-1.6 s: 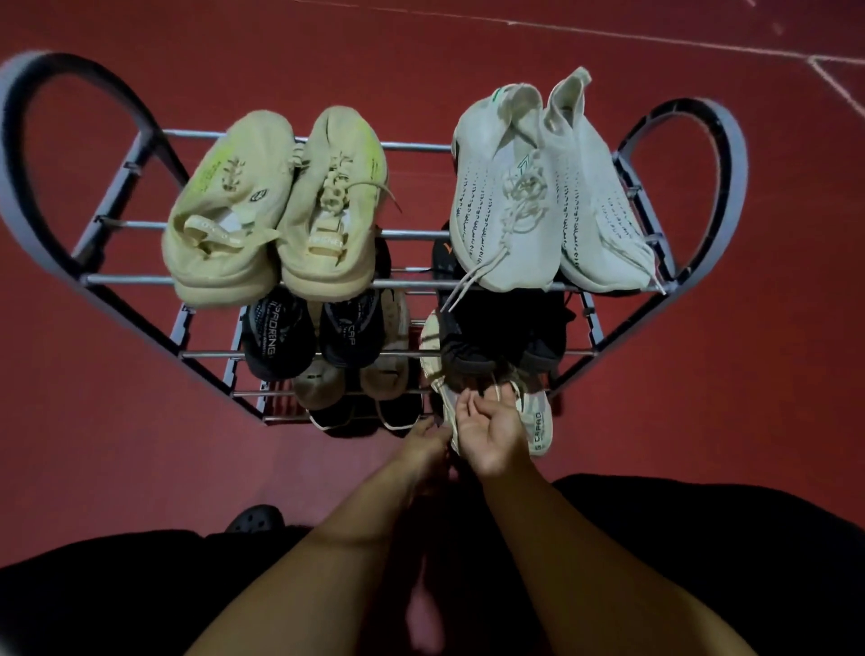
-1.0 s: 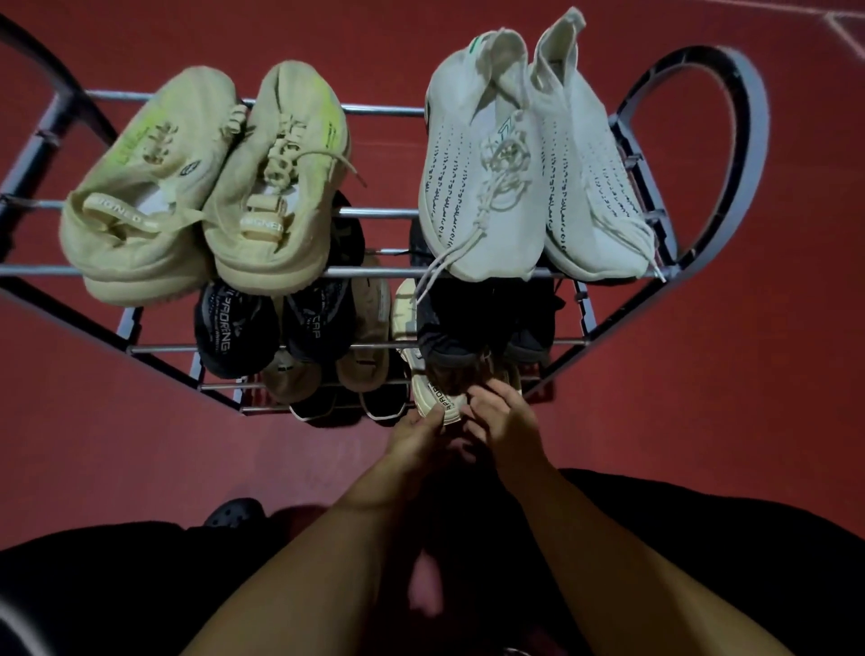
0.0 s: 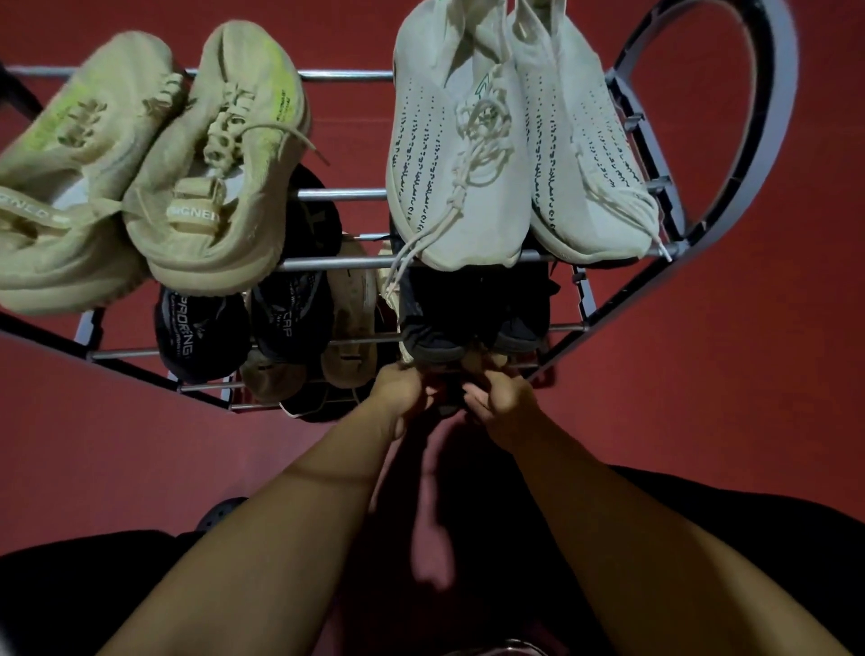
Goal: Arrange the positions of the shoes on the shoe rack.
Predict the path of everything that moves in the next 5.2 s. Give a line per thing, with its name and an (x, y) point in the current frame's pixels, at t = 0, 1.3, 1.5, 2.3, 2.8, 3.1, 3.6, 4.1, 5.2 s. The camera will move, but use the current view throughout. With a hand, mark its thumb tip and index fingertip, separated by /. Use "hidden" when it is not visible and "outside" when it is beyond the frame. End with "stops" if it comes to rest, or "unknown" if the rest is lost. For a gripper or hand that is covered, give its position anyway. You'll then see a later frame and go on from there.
pair of cream chunky sneakers: (453, 363) (443, 319) stops
pair of black and green sneakers: (331, 403) (331, 403) (334, 400) (340, 417) (341, 415) (336, 423) (335, 473) (341, 512) (363, 510)
left hand: (435, 370)/(437, 372) (317, 424)/(314, 419) (311, 430)/(308, 416) (326, 470)/(329, 450) (310, 415)/(291, 415) (309, 435)/(297, 422) (294, 537)/(314, 494) (338, 563)/(326, 534) (327, 556)/(344, 546)
right hand: (481, 374)/(476, 366) (359, 443)/(371, 405) (362, 437)/(371, 392) (365, 467)/(366, 451) (373, 407)/(379, 405) (365, 424)/(379, 412) (367, 482)/(375, 482) (380, 514)/(353, 513) (378, 521)/(359, 526)

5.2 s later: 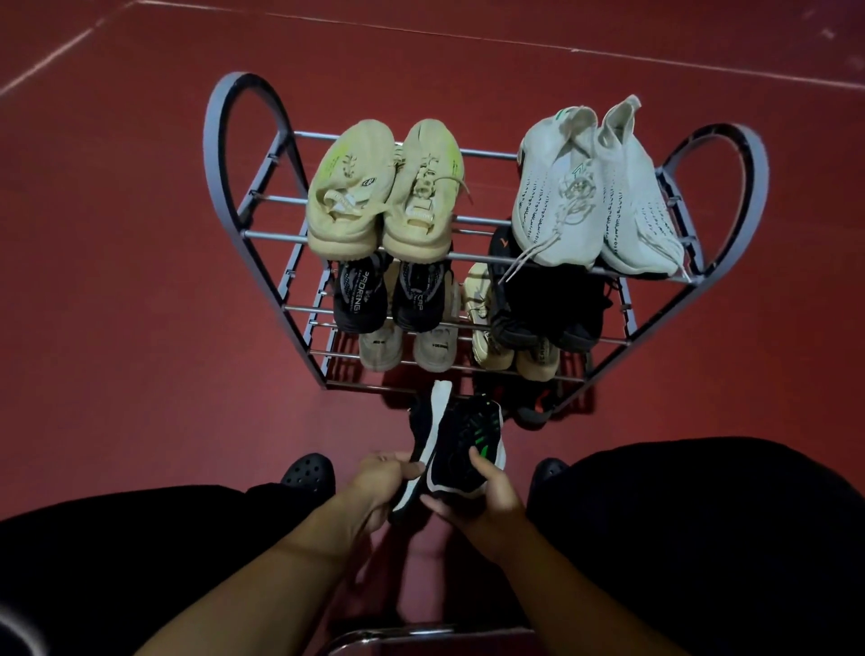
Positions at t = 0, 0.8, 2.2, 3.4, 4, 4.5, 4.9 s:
pair of black and green sneakers: (450, 444) (431, 450) (433, 506) (416, 497) (409, 504) (420, 421) (410, 398)
left hand: (418, 474)/(430, 471) (450, 446)/(425, 461) (433, 491)/(426, 489) (430, 475)/(423, 470) (420, 486)/(420, 473) (392, 448)/(383, 460) (404, 432)/(416, 438)
right hand: (462, 451)/(443, 458) (434, 479)/(429, 467) (454, 452)/(451, 479) (459, 432)/(439, 469) (451, 452)/(429, 480) (428, 436)/(424, 437) (407, 405)/(412, 399)

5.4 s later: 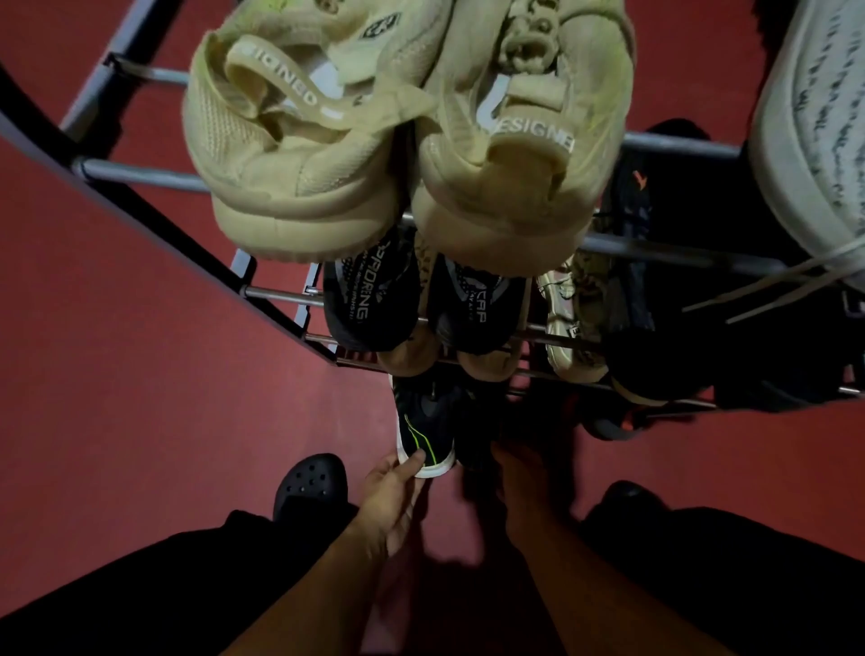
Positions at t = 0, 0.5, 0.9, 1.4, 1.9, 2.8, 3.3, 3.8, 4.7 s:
pair of black and green sneakers: (450, 422) (448, 425) (438, 415) (451, 404) (450, 385) (459, 387) stops
left hand: (426, 458)/(430, 452) (416, 462)/(417, 453) (406, 440)/(413, 439) (408, 419)/(402, 412) (417, 401)/(421, 383) (476, 457)/(459, 419) unknown
right hand: (488, 446)/(490, 440) (467, 450)/(471, 462) (449, 445)/(449, 452) (481, 428)/(482, 423) (475, 411)/(469, 404) (507, 446)/(524, 401) unknown

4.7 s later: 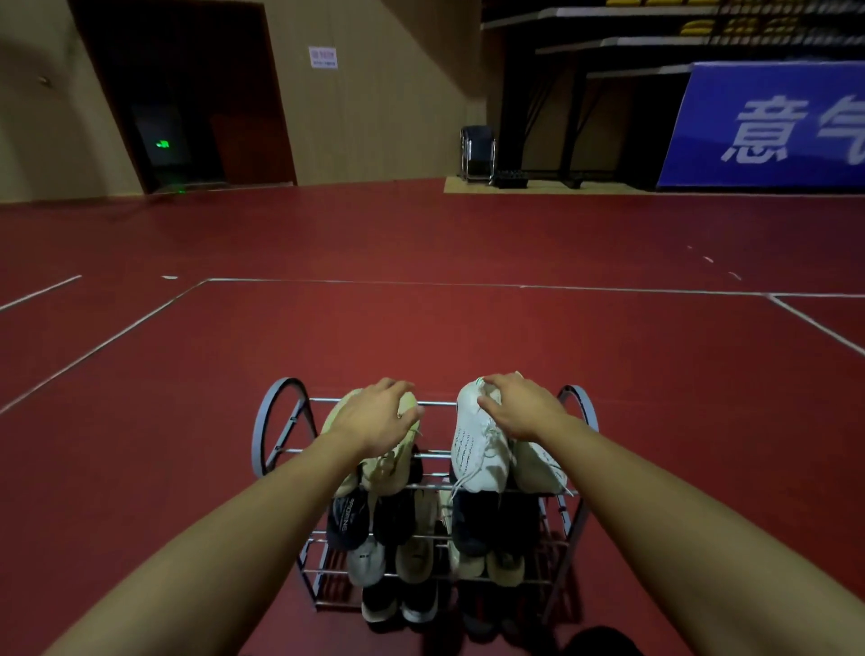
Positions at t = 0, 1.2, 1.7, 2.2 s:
pair of white knit sneakers: (503, 444) (507, 456) (483, 413) (490, 443)
left hand: (421, 406)/(411, 386) (428, 434)/(418, 419) (392, 399)/(383, 400) (401, 408)/(388, 402)
right hand: (482, 397)/(486, 384) (487, 423)/(509, 423) (488, 370)/(485, 387) (478, 388)/(471, 403)

